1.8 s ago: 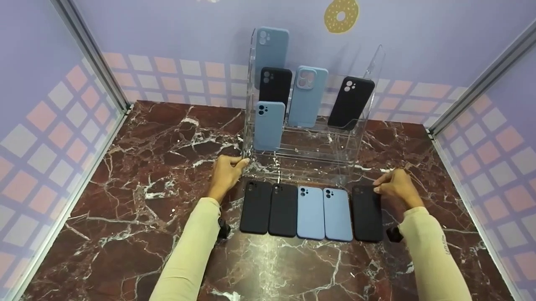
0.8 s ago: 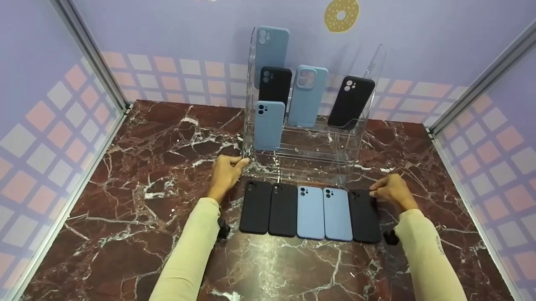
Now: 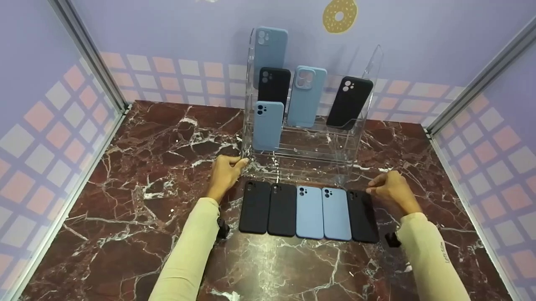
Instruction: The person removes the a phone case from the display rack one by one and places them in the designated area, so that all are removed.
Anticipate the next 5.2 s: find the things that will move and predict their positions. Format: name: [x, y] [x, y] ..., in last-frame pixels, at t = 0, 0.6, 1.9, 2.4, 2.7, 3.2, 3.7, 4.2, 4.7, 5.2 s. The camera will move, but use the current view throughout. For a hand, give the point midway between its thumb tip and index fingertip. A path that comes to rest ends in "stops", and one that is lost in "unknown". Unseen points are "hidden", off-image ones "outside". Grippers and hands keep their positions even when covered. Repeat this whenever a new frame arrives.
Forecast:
light blue phone case: [268, 126] [268, 126] [268, 126] [268, 129] [268, 130] [276, 125] [315, 147] [369, 171] [396, 195] [395, 211]
right hand: [365, 185] [329, 171] [273, 114] [276, 109] [281, 111] [295, 106] [334, 126] [387, 151] [405, 169] [399, 182]

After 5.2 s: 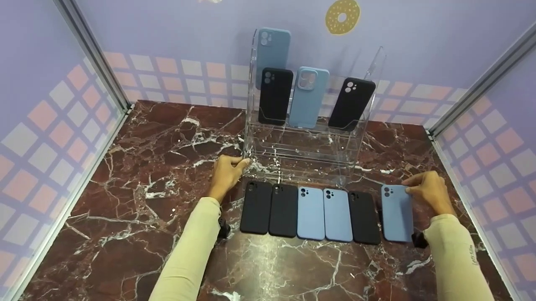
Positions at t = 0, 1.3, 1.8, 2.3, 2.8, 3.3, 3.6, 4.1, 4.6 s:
black phone case: [352, 105] [352, 105] [352, 105] [352, 105] [352, 105] [351, 108] [355, 97] [371, 96] [415, 122]
right hand: [400, 183] [391, 187] [377, 148] [365, 95] [366, 86] [369, 89] [377, 81] [397, 80] [437, 104]

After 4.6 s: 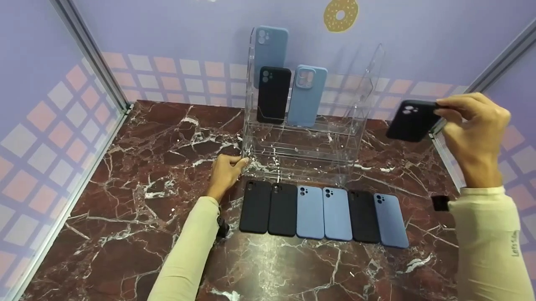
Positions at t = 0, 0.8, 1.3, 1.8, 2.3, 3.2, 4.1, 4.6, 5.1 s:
black phone case: [414, 120] [426, 191] [423, 207] [420, 220] [418, 223] stops
right hand: [436, 102] [433, 166] [428, 176] [422, 188] [417, 193] [390, 181] [342, 166] [344, 169] [345, 170]

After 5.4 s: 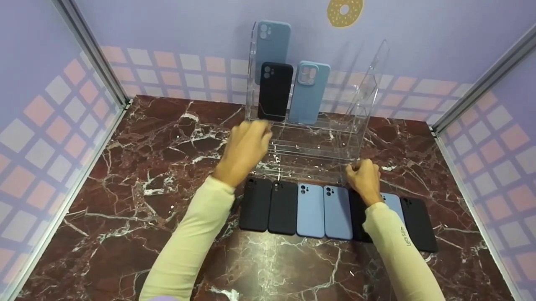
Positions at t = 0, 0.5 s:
left hand: [267, 130] [298, 72]

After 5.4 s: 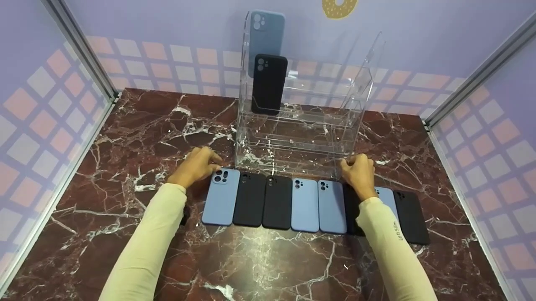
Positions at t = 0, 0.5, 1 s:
left hand: [218, 159] [204, 100] [252, 61]

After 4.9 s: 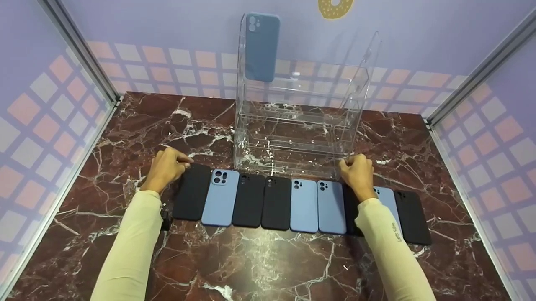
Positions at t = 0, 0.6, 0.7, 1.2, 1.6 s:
left hand: [188, 159] [189, 161] [189, 157] [192, 91] [219, 36]

